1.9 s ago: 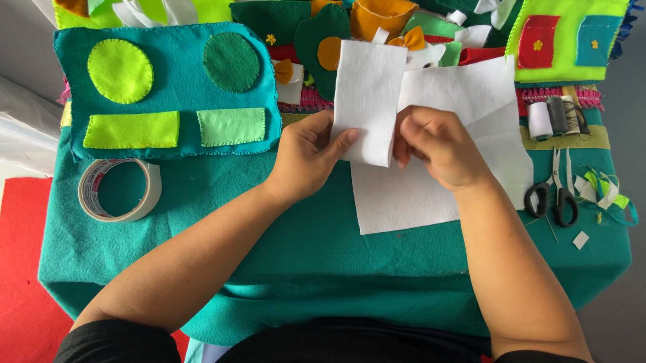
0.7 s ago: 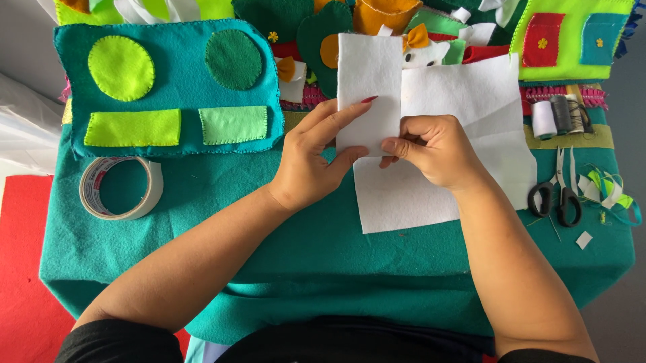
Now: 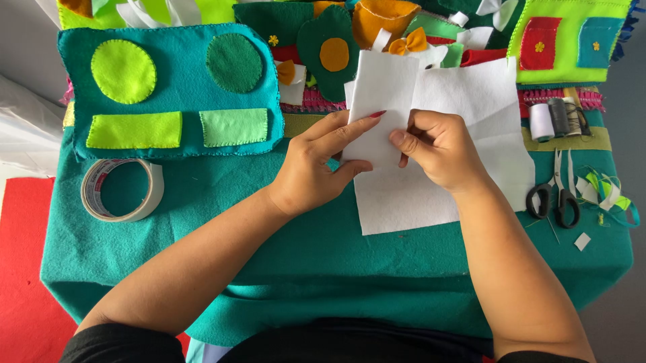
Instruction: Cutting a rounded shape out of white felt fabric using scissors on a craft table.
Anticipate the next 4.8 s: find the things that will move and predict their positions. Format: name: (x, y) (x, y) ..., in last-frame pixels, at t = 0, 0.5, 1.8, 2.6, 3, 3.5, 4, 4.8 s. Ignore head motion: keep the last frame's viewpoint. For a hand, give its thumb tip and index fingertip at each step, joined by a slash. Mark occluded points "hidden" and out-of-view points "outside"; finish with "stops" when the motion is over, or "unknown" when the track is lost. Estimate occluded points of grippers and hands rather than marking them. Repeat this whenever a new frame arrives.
folded white felt strip: (382, 109) (411, 83) (398, 98) (378, 127) (372, 139) (373, 150) (383, 168) (380, 181)
left hand: (374, 161)/(376, 114) (371, 146)/(355, 94) (376, 166)/(361, 109) (350, 158)/(364, 99) (363, 132)/(366, 149) (363, 140)/(368, 155) (377, 153)/(380, 166) (379, 168)/(377, 126)
right hand: (389, 131)/(404, 154) (413, 113)/(411, 130) (387, 139)/(386, 142) (402, 116)/(407, 134) (396, 123)/(404, 134) (404, 114)/(402, 95) (400, 120)/(398, 114) (403, 133)/(408, 128)

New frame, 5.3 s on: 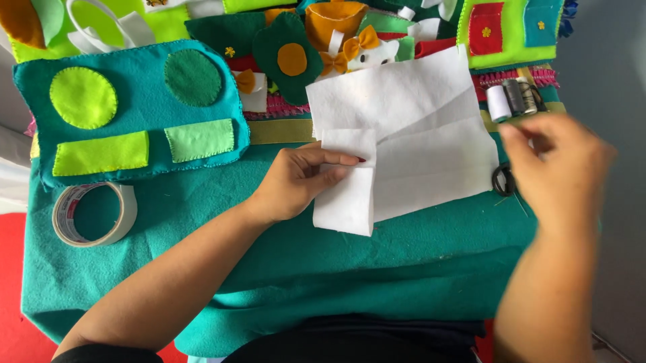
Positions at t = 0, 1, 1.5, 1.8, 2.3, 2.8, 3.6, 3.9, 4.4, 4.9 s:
folded white felt strip: (346, 183) (349, 202) (350, 197) (352, 194) (348, 198) (346, 208) (348, 218) (347, 205) (346, 191) (347, 193)
black-handled scissors: (504, 180) (487, 208) (385, 216) (391, 219) (376, 216) (384, 225) (403, 238) (399, 223) (410, 218) (425, 219)
left hand: (344, 172)/(357, 161) (352, 209)/(368, 169) (353, 193)/(362, 163) (356, 193)/(363, 150) (354, 196)/(364, 150) (348, 206)/(374, 167) (355, 231)/(381, 185) (352, 212)/(373, 165) (352, 204)/(361, 143) (347, 192)/(361, 148)
right hand: (502, 129)/(517, 131) (481, 228)/(505, 216) (394, 236)/(395, 225) (400, 244)/(402, 231) (395, 240)/(392, 229) (410, 251)/(403, 237) (422, 261)/(425, 250) (423, 244)/(419, 232) (453, 232)/(431, 229) (446, 237)/(442, 229)

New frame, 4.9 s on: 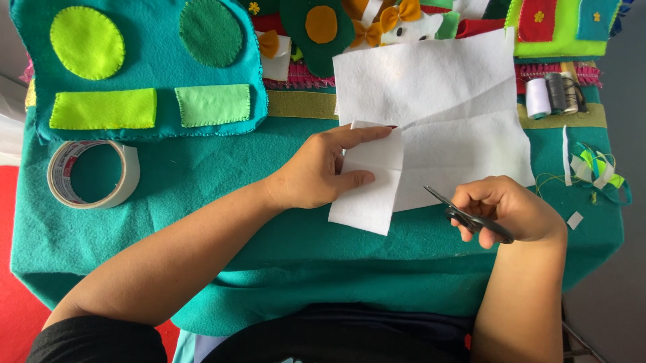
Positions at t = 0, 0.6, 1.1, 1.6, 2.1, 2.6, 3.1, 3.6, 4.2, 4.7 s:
black-handled scissors: (466, 216) (459, 155) (424, 194) (415, 212) (412, 222) (407, 219) (405, 218) (404, 218) (404, 214) (403, 213)
left hand: (368, 178)/(390, 130) (359, 148)/(382, 111) (364, 145)/(383, 133) (382, 171)/(395, 143) (384, 190)/(400, 151) (385, 189)/(395, 151) (385, 183)/(394, 155) (384, 185)/(393, 154) (382, 183)/(391, 146) (385, 185)/(393, 143)
right hand: (468, 236)/(462, 227) (434, 162)/(466, 162) (408, 210)/(424, 207) (404, 234)/(408, 222) (405, 239)/(406, 235) (399, 237)/(403, 236) (396, 240)/(410, 238) (394, 240)/(417, 238) (393, 234)/(403, 231) (395, 232)/(427, 233)

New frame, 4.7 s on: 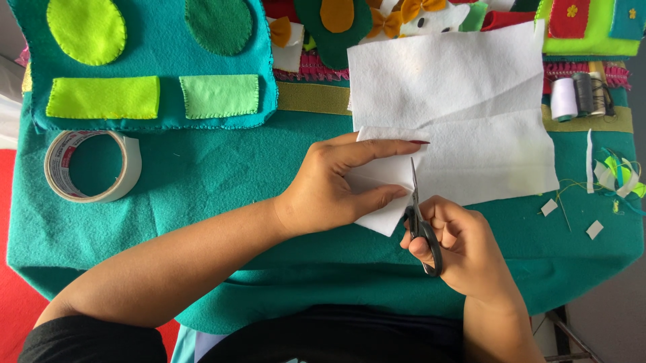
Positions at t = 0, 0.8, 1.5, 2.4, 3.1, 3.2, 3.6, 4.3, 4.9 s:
folded white felt strip: (387, 178) (391, 175) (388, 181) (391, 185) (423, 156) (430, 152) (433, 134) (418, 120) (408, 126)
black-handled scissors: (419, 220) (425, 216) (424, 218) (426, 219) (453, 204) (459, 202) (458, 189) (438, 191) (433, 193)
left hand: (403, 191)/(415, 147) (402, 196)/(386, 109) (402, 192)/(384, 194) (396, 191)/(382, 194) (384, 169)/(379, 110) (384, 165)/(371, 109) (381, 152)/(361, 104) (367, 135)/(373, 118) (376, 147)/(385, 140)
right hand: (411, 240)/(443, 242) (417, 238)/(438, 238) (417, 240)/(417, 236) (411, 243)/(418, 236) (445, 233)/(471, 241) (452, 232)/(467, 241) (451, 215)/(461, 229) (426, 218)/(443, 232) (422, 222)/(412, 212)

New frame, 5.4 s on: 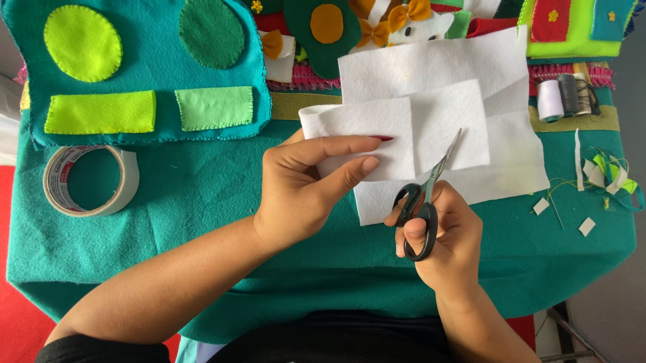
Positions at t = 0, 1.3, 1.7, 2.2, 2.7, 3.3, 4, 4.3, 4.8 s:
folded white felt strip: (398, 135) (399, 147) (402, 162) (402, 155) (395, 131) (382, 135) (378, 123) (377, 116) (364, 122)
black-handled scissors: (426, 196) (430, 207) (440, 211) (438, 213) (426, 218) (416, 218) (414, 214) (407, 212) (400, 219)
left hand: (372, 161)/(372, 141) (382, 175)/(373, 138) (391, 194)/(382, 160) (386, 180)/(374, 141) (366, 159)/(365, 133) (384, 182)/(356, 136) (378, 175)/(353, 118) (367, 166)/(364, 123) (378, 182)/(363, 134)
right hand: (415, 223)/(430, 232) (419, 237)/(428, 239) (430, 244)/(417, 218) (422, 242)/(414, 230) (407, 247)/(405, 230) (398, 245)/(420, 247) (395, 243)/(428, 249) (387, 242)/(390, 228) (380, 249)/(388, 235)

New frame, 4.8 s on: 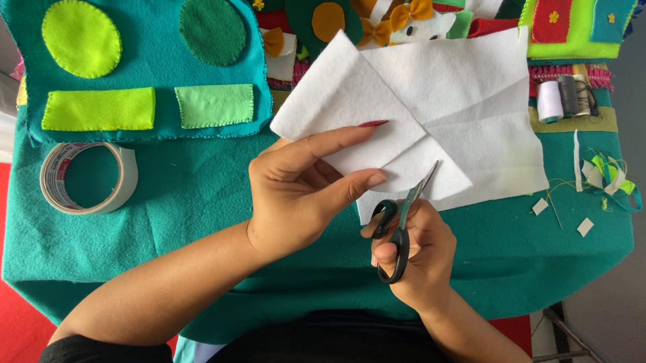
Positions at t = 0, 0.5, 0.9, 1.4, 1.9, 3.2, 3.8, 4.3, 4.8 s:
black-handled scissors: (402, 219) (406, 216) (410, 217) (415, 213) (414, 215) (416, 216) (419, 216) stops
left hand: (381, 181)/(367, 133) (385, 184)/(370, 134) (387, 186)/(373, 136) (387, 186)/(377, 139) (381, 176)/(373, 127) (378, 175)/(360, 99) stops
right hand: (383, 249)/(389, 234) (385, 246)/(391, 232) (390, 246)/(401, 237) (394, 242)/(402, 227) (393, 243)/(399, 234) (395, 244)/(410, 234) (395, 245)/(415, 237) (396, 243)/(424, 238) (396, 242)/(427, 237)

